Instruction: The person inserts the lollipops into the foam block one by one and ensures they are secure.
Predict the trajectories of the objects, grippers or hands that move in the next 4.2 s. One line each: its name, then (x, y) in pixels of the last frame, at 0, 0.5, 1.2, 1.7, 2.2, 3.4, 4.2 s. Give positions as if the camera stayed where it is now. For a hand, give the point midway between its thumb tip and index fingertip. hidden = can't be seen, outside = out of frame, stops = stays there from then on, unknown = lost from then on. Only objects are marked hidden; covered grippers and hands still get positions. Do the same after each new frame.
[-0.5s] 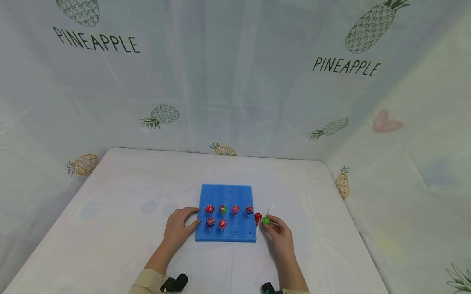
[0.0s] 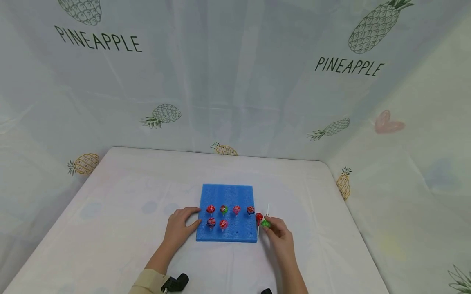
green and red wrapped lollipop: (265, 224) (263, 220) (252, 224) (249, 229) (247, 229) (239, 225) (239, 225)
right hand: (267, 225) (265, 224) (255, 226) (251, 231) (248, 230) (238, 227) (238, 226)

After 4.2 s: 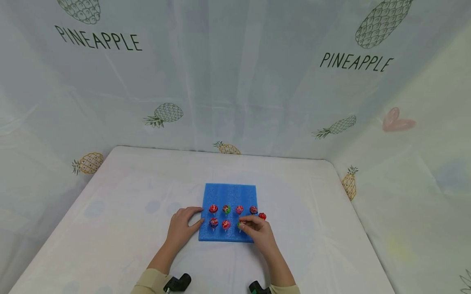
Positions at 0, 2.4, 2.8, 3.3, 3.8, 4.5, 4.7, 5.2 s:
red wrapped lollipop: (262, 216) (264, 217) (264, 219) (263, 221) (263, 222) (264, 224) stops
right hand: (241, 227) (271, 222) (269, 222) (265, 224) (265, 226) (265, 227) (267, 228) (264, 231)

